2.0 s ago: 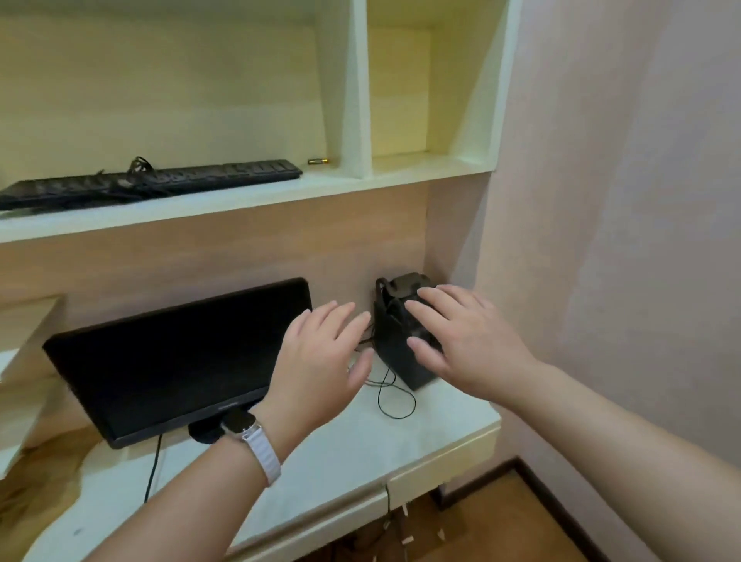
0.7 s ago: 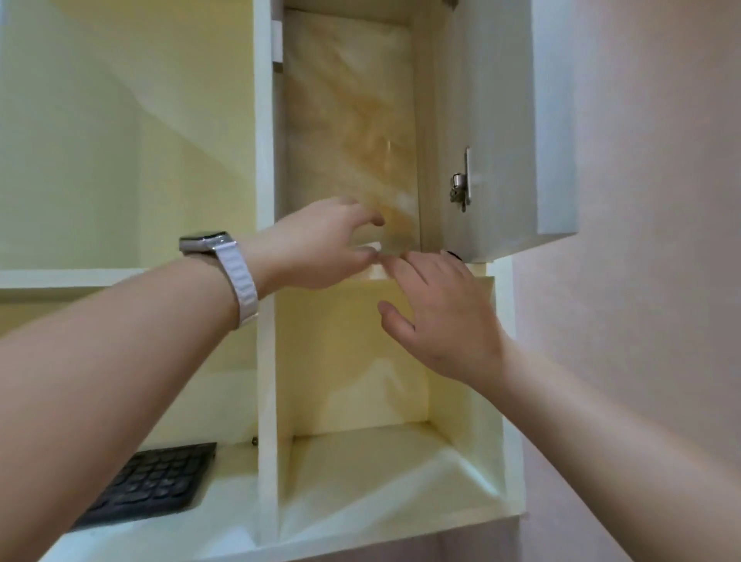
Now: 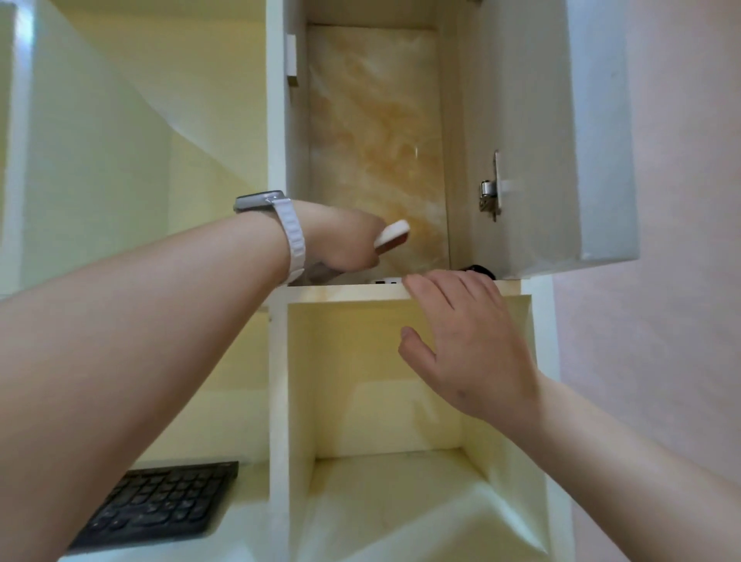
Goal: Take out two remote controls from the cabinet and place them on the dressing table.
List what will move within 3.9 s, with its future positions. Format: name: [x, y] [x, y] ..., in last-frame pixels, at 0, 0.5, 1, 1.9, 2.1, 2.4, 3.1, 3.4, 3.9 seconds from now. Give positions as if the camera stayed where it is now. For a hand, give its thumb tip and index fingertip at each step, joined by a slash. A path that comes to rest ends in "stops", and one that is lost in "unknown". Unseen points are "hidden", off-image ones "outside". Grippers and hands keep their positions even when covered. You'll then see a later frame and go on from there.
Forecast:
orange and white remote control: [376, 245] [310, 186] [213, 271] [302, 409] [328, 491] outside hidden hidden hidden
white rectangular power bank: hidden hidden hidden [450, 373] [456, 471] outside hidden hidden hidden
left hand: [369, 255]/[367, 254] [333, 173]/[332, 151] [238, 248]/[233, 224] [312, 386]/[318, 356] [343, 470]/[350, 437] outside unknown
right hand: [409, 326]/[411, 288] [346, 266]/[367, 286] [315, 272]/[343, 291] [464, 400]/[474, 408] [469, 499]/[481, 517] outside unknown

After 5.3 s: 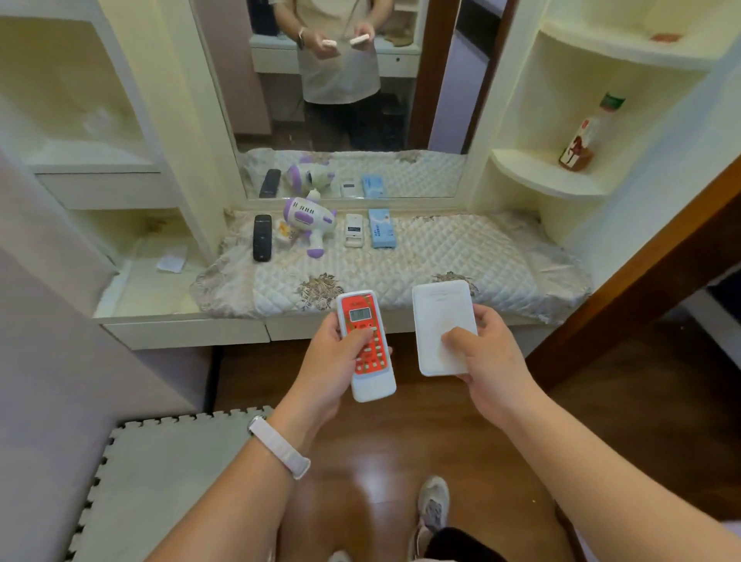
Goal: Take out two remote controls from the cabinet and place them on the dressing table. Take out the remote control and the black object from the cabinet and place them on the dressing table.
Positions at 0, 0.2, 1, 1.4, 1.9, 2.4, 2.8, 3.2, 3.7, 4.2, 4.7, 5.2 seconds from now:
orange and white remote control: [366, 345] [369, 324] [424, 247] [416, 237] [411, 233] [410, 231] [413, 221] [412, 222] [412, 222] hidden hidden hidden
white rectangular power bank: [445, 328] [437, 311] [462, 265] [459, 259] [446, 252] [429, 260] [421, 255] [417, 241] [417, 241] hidden hidden hidden
left hand: [369, 328]/[370, 313] [376, 304]/[376, 292] [444, 220]/[440, 214] [425, 214]/[425, 211] [412, 211]/[412, 212] [415, 212]/[416, 207] [423, 209]/[426, 205] [420, 216]/[405, 210] [404, 240]/[380, 235] [437, 445]/[392, 454] outside unknown
right hand: [446, 334]/[453, 304] [443, 306]/[449, 282] [495, 237]/[497, 222] [475, 226]/[480, 215] [448, 219]/[451, 212] [436, 226]/[436, 222] [444, 221]/[443, 219] [436, 207]/[425, 202] [413, 230]/[396, 231] [442, 379]/[399, 377] outside unknown

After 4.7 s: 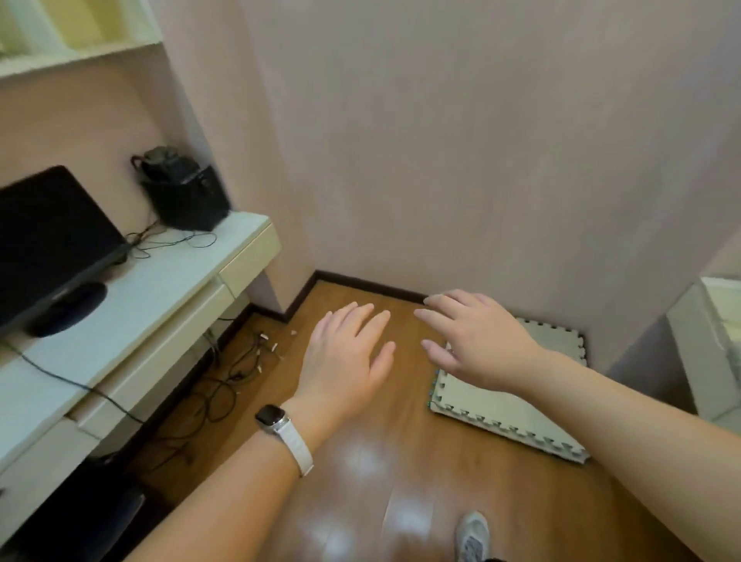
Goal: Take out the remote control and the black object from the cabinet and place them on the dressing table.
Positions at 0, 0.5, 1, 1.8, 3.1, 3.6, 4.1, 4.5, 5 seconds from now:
left hand: [386, 343]/[382, 314] [314, 270]/[304, 254] [298, 197]/[284, 186] [181, 149]/[174, 140] outside outside outside outside outside
right hand: [426, 341]/[426, 318] [348, 269]/[341, 253] [330, 189]/[321, 180] [213, 137]/[211, 130] [118, 4]/outside outside outside outside outside

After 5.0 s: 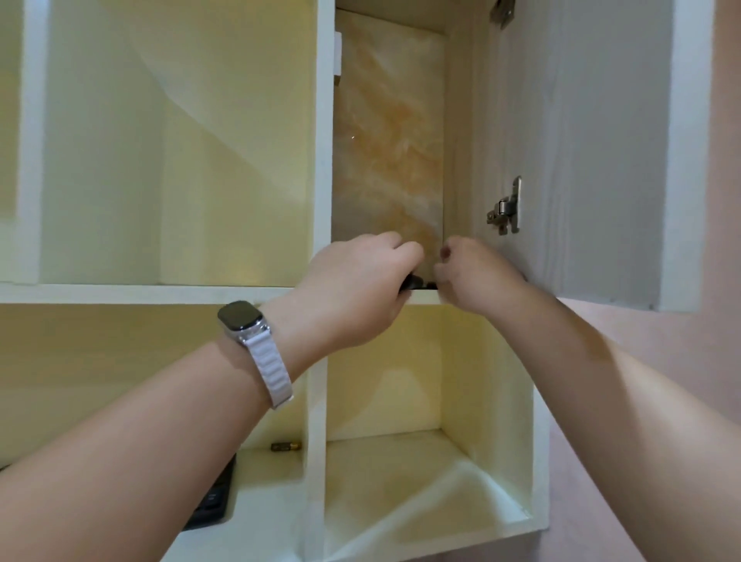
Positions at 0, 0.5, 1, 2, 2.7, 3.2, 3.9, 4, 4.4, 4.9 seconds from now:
black rectangular power bank: [411, 282] [379, 276] [358, 262] [412, 494] outside hidden hidden hidden hidden hidden
black remote with colored buttons: hidden hidden [436, 286] [508, 488] outside hidden hidden hidden hidden hidden
left hand: [412, 276]/[404, 268] [368, 286]/[362, 275] [343, 299]/[321, 292] [415, 543]/[407, 520] outside unknown
right hand: [440, 267]/[442, 266] [440, 269]/[437, 280] [409, 283]/[429, 298] [507, 523]/[509, 524] outside unknown

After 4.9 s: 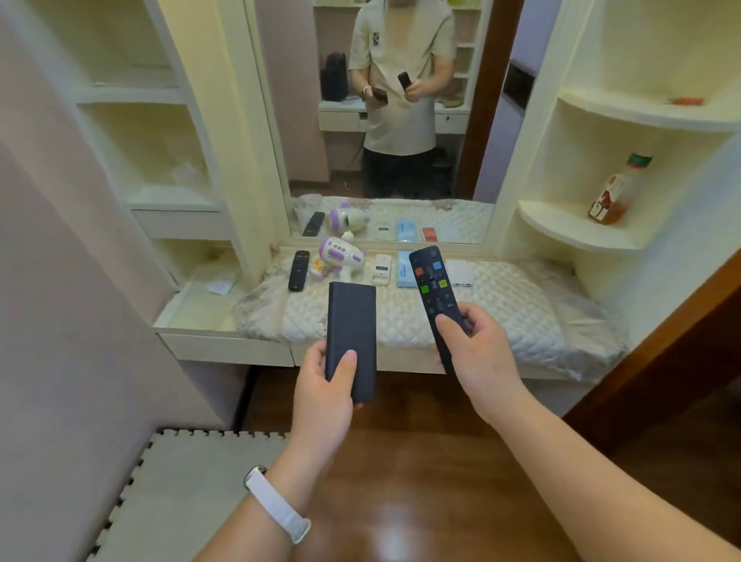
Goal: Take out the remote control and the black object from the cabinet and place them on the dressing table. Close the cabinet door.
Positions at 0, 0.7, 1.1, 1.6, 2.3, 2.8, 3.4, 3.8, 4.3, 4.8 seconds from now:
black rectangular power bank: [352, 342] [483, 235] [523, 218] [497, 250] [486, 265] [487, 256] [503, 244] [516, 234] hidden hidden
black remote with colored buttons: [439, 307] [524, 265] [543, 261] [517, 280] [501, 281] [503, 282] [501, 272] [501, 272] hidden hidden
left hand: [348, 348]/[346, 340] [463, 252]/[459, 247] [495, 239]/[492, 237] [483, 269]/[480, 266] [485, 276]/[486, 270] [487, 265]/[480, 261] [463, 248]/[452, 241] [441, 270]/[421, 263] [386, 362]/[348, 352] outside
right hand: [442, 311]/[436, 313] [536, 258]/[533, 257] [559, 254]/[556, 256] [528, 270]/[526, 273] [505, 272]/[502, 270] [507, 270]/[505, 271] [475, 237]/[467, 233] [450, 258]/[436, 256] [396, 333]/[362, 322] outside

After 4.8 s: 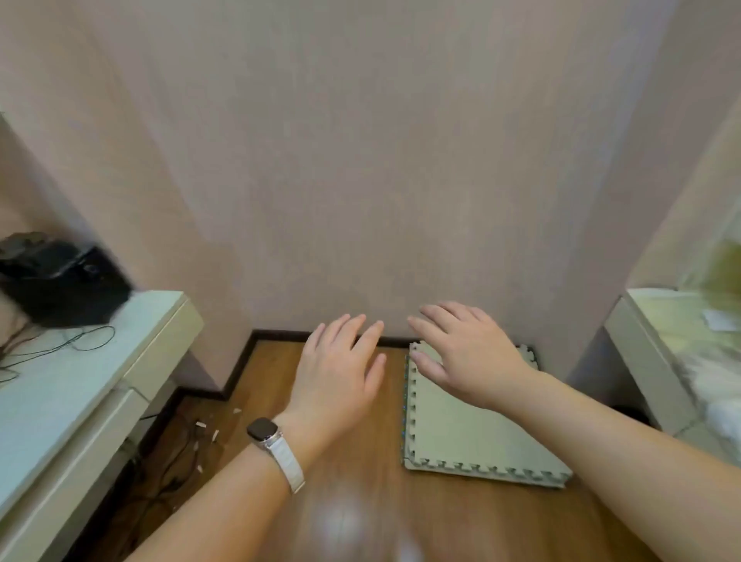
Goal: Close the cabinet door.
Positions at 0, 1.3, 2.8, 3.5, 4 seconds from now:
left hand: [377, 356]/[373, 328] [156, 222]/[136, 213] outside outside outside
right hand: [416, 352]/[420, 327] [183, 206]/[172, 197] outside outside outside

